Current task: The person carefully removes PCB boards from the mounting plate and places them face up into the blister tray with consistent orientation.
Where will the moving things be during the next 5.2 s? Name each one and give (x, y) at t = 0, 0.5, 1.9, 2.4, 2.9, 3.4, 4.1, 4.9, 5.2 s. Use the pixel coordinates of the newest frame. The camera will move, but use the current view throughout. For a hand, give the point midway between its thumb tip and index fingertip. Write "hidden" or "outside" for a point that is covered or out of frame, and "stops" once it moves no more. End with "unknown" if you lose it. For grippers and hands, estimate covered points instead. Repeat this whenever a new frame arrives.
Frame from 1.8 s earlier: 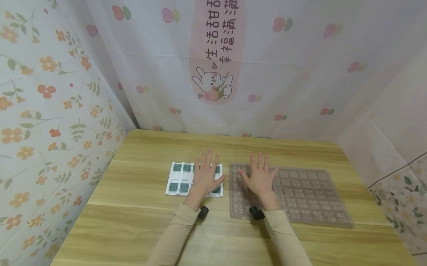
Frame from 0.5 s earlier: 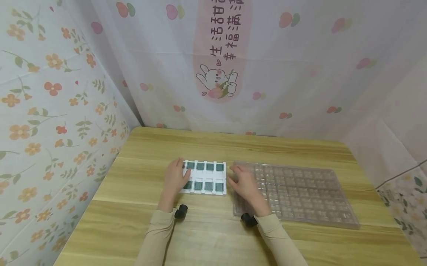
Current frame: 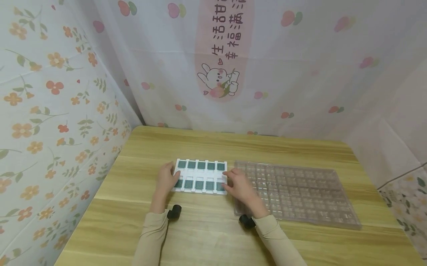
small green square PCB: (221, 186) (221, 186) (224, 182) (228, 178) (234, 174) (239, 168) stops
right hand: (224, 181) (222, 187) (226, 184) (230, 179) (236, 175) (241, 169) stops

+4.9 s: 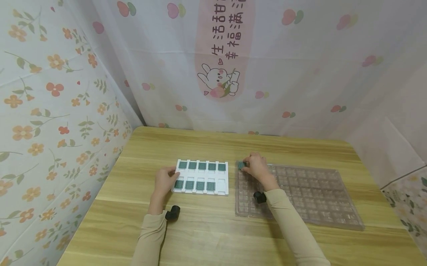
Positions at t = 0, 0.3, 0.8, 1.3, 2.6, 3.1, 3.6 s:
right hand: (245, 166) (245, 167) (245, 166) (242, 167) (229, 176) (224, 179) (218, 181)

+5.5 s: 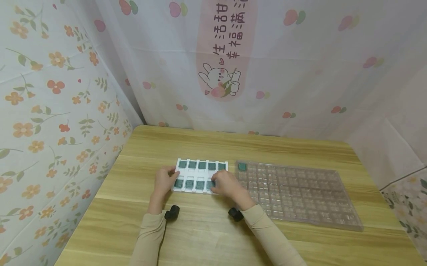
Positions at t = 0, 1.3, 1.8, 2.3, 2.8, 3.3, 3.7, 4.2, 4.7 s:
small green square PCB: (211, 185) (220, 180) (224, 178) (228, 177) (232, 175) (238, 174) (242, 172) (246, 169) (250, 167)
right hand: (214, 186) (223, 181) (227, 180) (231, 178) (236, 177) (241, 176) (245, 174) (250, 171) (253, 168)

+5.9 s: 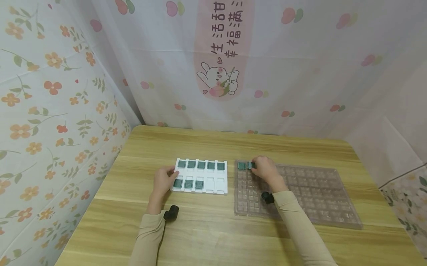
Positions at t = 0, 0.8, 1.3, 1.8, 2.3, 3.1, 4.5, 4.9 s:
right hand: (255, 166) (255, 166) (254, 166) (251, 168) (248, 171) (239, 174) (226, 182) (223, 182)

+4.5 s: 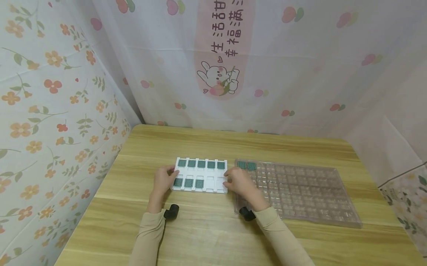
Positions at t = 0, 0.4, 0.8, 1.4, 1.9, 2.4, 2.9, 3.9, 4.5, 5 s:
small green square PCB: (199, 183) (199, 183) (199, 183) (199, 183) (199, 183) (199, 183) (199, 183) (200, 183) (203, 180) (208, 178)
right hand: (226, 181) (223, 181) (220, 181) (215, 183) (210, 183) (206, 184) (202, 185) (202, 184) (205, 181) (210, 180)

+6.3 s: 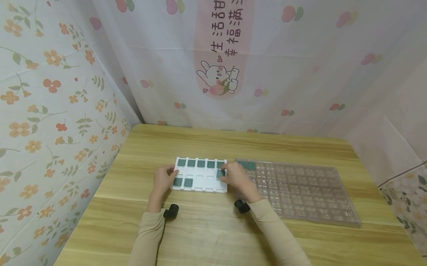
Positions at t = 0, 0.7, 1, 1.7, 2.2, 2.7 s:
small green square PCB: (221, 174) (231, 171) (236, 169) (252, 166) (258, 165) (260, 165)
right hand: (223, 175) (234, 173) (240, 172) (253, 168) (261, 166) (263, 166)

